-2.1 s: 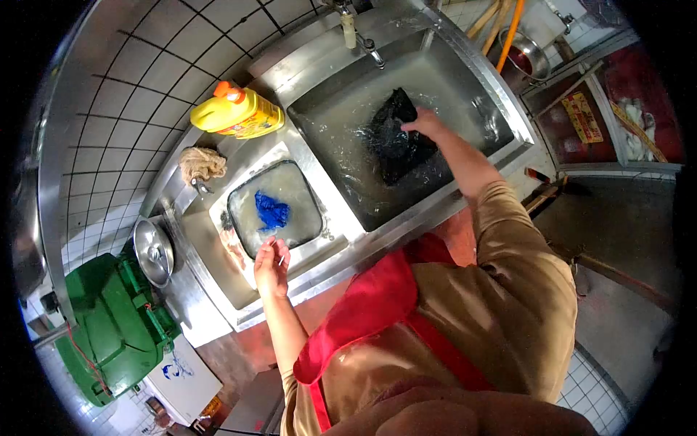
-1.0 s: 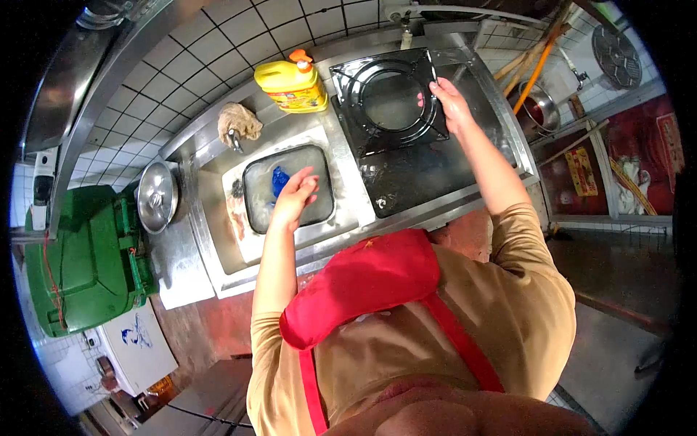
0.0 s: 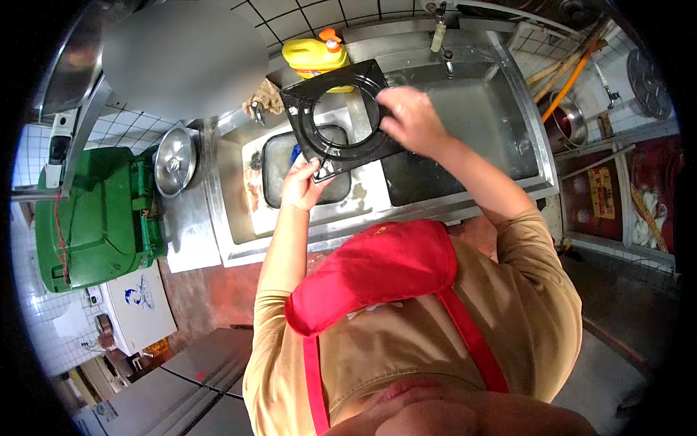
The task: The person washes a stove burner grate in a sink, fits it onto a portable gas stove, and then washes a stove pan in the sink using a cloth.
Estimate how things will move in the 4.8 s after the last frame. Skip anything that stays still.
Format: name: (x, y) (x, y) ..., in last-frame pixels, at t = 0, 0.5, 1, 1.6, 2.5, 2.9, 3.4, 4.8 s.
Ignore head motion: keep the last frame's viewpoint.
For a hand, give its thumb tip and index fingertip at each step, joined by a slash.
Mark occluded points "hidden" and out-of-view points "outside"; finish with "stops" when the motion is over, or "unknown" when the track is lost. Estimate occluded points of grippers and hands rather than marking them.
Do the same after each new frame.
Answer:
black square burner grate: (342, 118) (414, 125) (441, 143) (461, 123) (320, 146) (123, 240) (36, 300) (46, 155)
left hand: (316, 161)/(318, 146) (349, 146)/(351, 139) (291, 196)/(292, 192) (257, 196)/(261, 192) (191, 271)/(193, 270) (211, 306)/(213, 306) (230, 314)/(232, 315) (246, 326)/(248, 326)
right hand: (387, 124)/(382, 95) (424, 174)/(420, 148) (435, 168)/(438, 154) (476, 127)/(473, 121) (331, 150)/(332, 144) (123, 263)/(136, 229) (40, 305)/(31, 269) (48, 166)/(55, 136)

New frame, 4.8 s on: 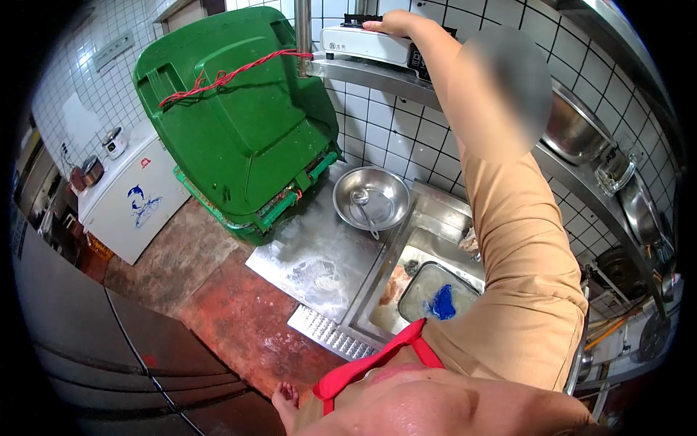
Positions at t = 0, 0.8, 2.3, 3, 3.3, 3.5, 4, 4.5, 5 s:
black square burner grate: (368, 21) (415, 26) (401, 30) (386, 25) (385, 25) (384, 25) (388, 26) (424, 28) (426, 28)
right hand: (362, 28)/(387, 31) (375, 30)/(396, 28) (357, 43)/(361, 36) (378, 26)/(386, 25) (383, 26)/(392, 26) (395, 25)/(391, 26) (385, 26)/(392, 26) (388, 24)/(387, 17) (462, 286)/(451, 273)

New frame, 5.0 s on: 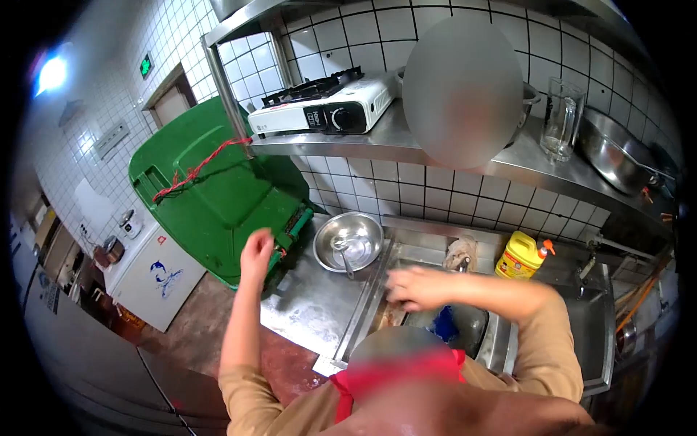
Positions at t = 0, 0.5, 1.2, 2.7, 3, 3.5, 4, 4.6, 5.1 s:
black square burner grate: (314, 87) (322, 84) (315, 87) (313, 90) (311, 91) (307, 92) (302, 93) (300, 94) (296, 95)
left hand: (271, 241)/(268, 234) (300, 98)/(299, 86) (305, 100)/(310, 87) (306, 94)/(305, 90) (300, 92)/(304, 90) (298, 82)/(304, 79) (312, 88)/(319, 82) (289, 110)/(318, 81) (283, 110)/(311, 80)
right hand: (408, 308)/(391, 298) (490, 365)/(494, 360) (455, 378)/(462, 373) (455, 374)/(460, 371) (455, 375)/(461, 372) (452, 375)/(459, 373) (451, 376)/(457, 375) (455, 379)/(460, 377) (458, 348)/(462, 346)

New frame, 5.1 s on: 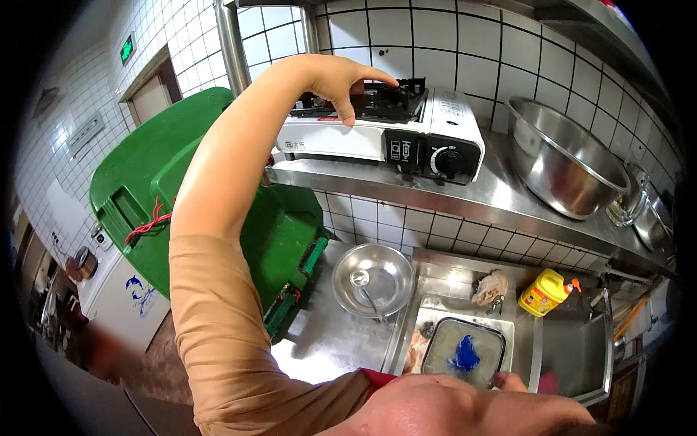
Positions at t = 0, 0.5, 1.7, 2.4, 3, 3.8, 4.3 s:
black square burner grate: (363, 104) (378, 55) (343, 65) (355, 82) (359, 82) (369, 100) (389, 101)
left hand: (347, 125)/(389, 87) (342, 66)/(377, 45) (273, 79)/(286, 68) (305, 87)/(307, 89) (305, 90)/(301, 85) (318, 105)/(316, 96) (337, 123)/(333, 95)
right hand: (492, 383)/(494, 379) (483, 371)/(485, 362) (417, 74)/(408, 65) (411, 89)/(413, 84) (415, 93)/(407, 81) (420, 99)/(405, 95) (531, 255)/(523, 227)

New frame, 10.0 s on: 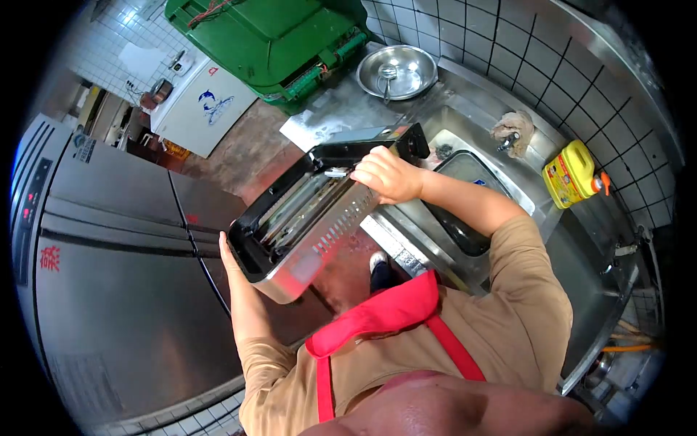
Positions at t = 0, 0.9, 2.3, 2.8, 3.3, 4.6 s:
blue cloth: (470, 199) (470, 199) (457, 192) (472, 167) (507, 213) (468, 215)
silver and black grill stove: (321, 213) (336, 141) (347, 133) stops
left hand: (222, 232)/(240, 219) (280, 165)/(289, 163) (429, 179)/(427, 169) (424, 184)/(426, 173) (432, 169)/(429, 161) (431, 174)/(431, 167)
right hand: (375, 199)/(355, 176) (371, 154)/(358, 146) (442, 191)/(449, 181) (484, 176)/(477, 165) (501, 214)/(508, 206) (469, 226)/(474, 214)

